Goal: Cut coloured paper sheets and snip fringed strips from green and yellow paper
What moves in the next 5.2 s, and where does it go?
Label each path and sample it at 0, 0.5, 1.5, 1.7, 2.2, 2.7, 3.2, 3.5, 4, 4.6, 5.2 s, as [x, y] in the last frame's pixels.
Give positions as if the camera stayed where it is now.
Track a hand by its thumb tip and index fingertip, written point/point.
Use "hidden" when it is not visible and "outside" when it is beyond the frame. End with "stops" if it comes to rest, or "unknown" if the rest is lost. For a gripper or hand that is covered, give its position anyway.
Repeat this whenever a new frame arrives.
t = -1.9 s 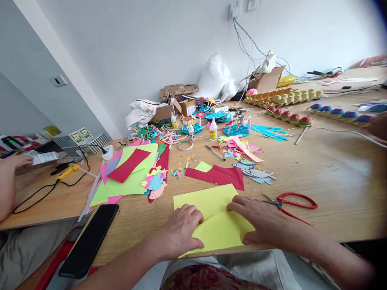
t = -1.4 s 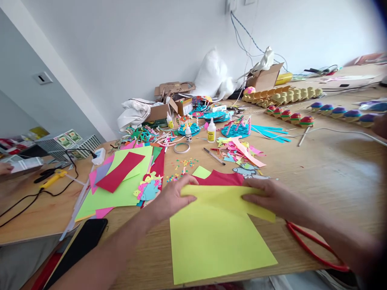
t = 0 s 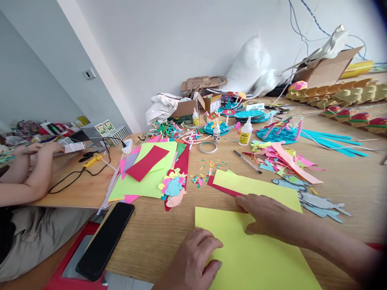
yellow paper sheet: [248, 254] [239, 217] [136, 156] [139, 162] [140, 164] [136, 167] stops
left hand: [213, 263]/[224, 250] [208, 280]/[216, 263] [133, 161]/[135, 153] [138, 163]/[143, 160] [152, 172]/[152, 171] [179, 163]/[173, 153] [174, 161]/[175, 153] [176, 161]/[175, 158] [176, 159]/[175, 156] [169, 156]/[168, 153] [155, 171]/[165, 160]
right hand: [251, 227]/[241, 216] [268, 215]/[262, 222] [224, 241]/[212, 244] [217, 244]/[215, 248] [212, 246]/[212, 253] [212, 238]/[209, 244] [213, 239]/[208, 246] [213, 237]/[211, 246] [172, 194]/[166, 188] [168, 187]/[171, 186] [169, 181]/[168, 184]

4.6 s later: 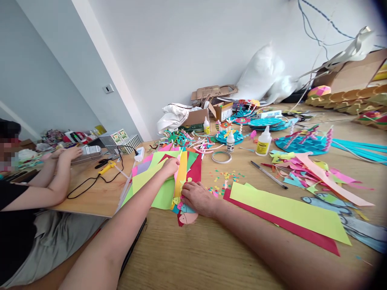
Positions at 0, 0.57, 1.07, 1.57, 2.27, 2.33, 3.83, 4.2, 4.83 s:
stack of coloured paper sheets: [163, 187] [163, 188] [162, 186] [163, 179] [163, 184] [163, 185] [157, 185] [157, 184] [155, 173]
left hand: [181, 165]/[180, 162] [167, 181]/[177, 170] [163, 172]/[172, 163] [180, 187]/[182, 188] [171, 174]/[178, 174] [173, 175]/[179, 175] [169, 172]/[175, 173] [171, 173]/[178, 174] [176, 174]/[183, 175]
right hand: [181, 199]/[183, 198] [182, 193]/[180, 196] [184, 194]/[183, 197] [189, 194]/[186, 196] [192, 185]/[187, 183] [191, 185]/[186, 184] [185, 170]/[185, 169] [186, 165]/[186, 164] unknown

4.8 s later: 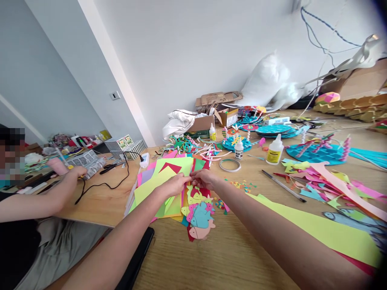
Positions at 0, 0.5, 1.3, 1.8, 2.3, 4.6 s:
green paper sheet: [200, 164] [200, 164] [200, 164] [200, 164] [194, 168] [179, 168]
stack of coloured paper sheets: [167, 185] [165, 193] [164, 193] [164, 193] [165, 195] [155, 189]
left hand: [183, 183]/[191, 184] [186, 181]/[184, 185] [180, 183]/[184, 184] [181, 183]/[186, 183] [182, 184]/[184, 187] [162, 170]/[168, 171]

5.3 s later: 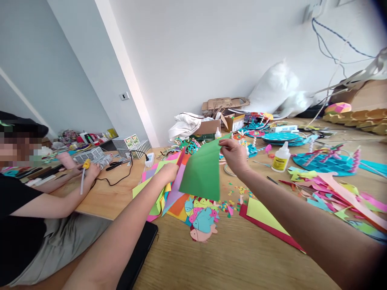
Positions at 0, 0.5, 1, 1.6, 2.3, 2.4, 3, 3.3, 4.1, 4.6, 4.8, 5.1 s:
green paper sheet: [203, 173] [294, 174] outside outside [325, 284] [326, 284] [310, 274] [308, 270] stops
right hand: [220, 146]/[217, 146] [313, 131]/[304, 126] unknown

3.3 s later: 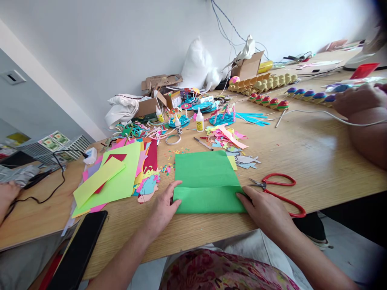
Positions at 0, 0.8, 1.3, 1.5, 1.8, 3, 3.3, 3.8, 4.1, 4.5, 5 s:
left hand: [178, 201]/[182, 185] [178, 200]/[187, 194] [179, 200]/[185, 193] [179, 200]/[186, 193] [180, 200]/[186, 193] [179, 201]/[182, 193] [178, 206]/[190, 197] [192, 233]/[196, 208] [192, 239]/[202, 215] stops
right hand: [238, 194]/[244, 201] [238, 195]/[242, 199] [240, 195]/[242, 192] [241, 196]/[242, 196] [241, 196]/[245, 201] [196, 224]/[186, 211] [194, 228]/[185, 210] [213, 234]/[200, 211] [252, 239]/[236, 211] [266, 240]/[250, 215] [223, 230]/[212, 211]

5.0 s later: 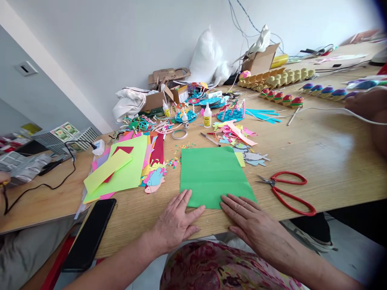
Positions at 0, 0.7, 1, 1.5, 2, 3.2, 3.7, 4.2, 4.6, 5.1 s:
red-handled scissors: [284, 187] [284, 187] [284, 187] [284, 187] [286, 185] [268, 197] [313, 188] [290, 190] [279, 187] [270, 194]
left hand: [195, 228]/[205, 208] [174, 223]/[181, 208] [189, 225]/[195, 202] [194, 229]/[200, 202] [198, 225]/[205, 200] [250, 191]/[251, 195] [249, 197]/[253, 185] [248, 195]/[242, 184] [240, 185]/[241, 184] [240, 184]/[240, 184]
right hand: [228, 223]/[218, 205] [236, 228]/[223, 207] [221, 234]/[207, 206] [250, 233]/[237, 209] [285, 196]/[283, 195] [253, 210]/[251, 210] [289, 197]/[291, 208] [277, 194]/[282, 206] [272, 194]/[278, 204] [270, 204]/[277, 214]

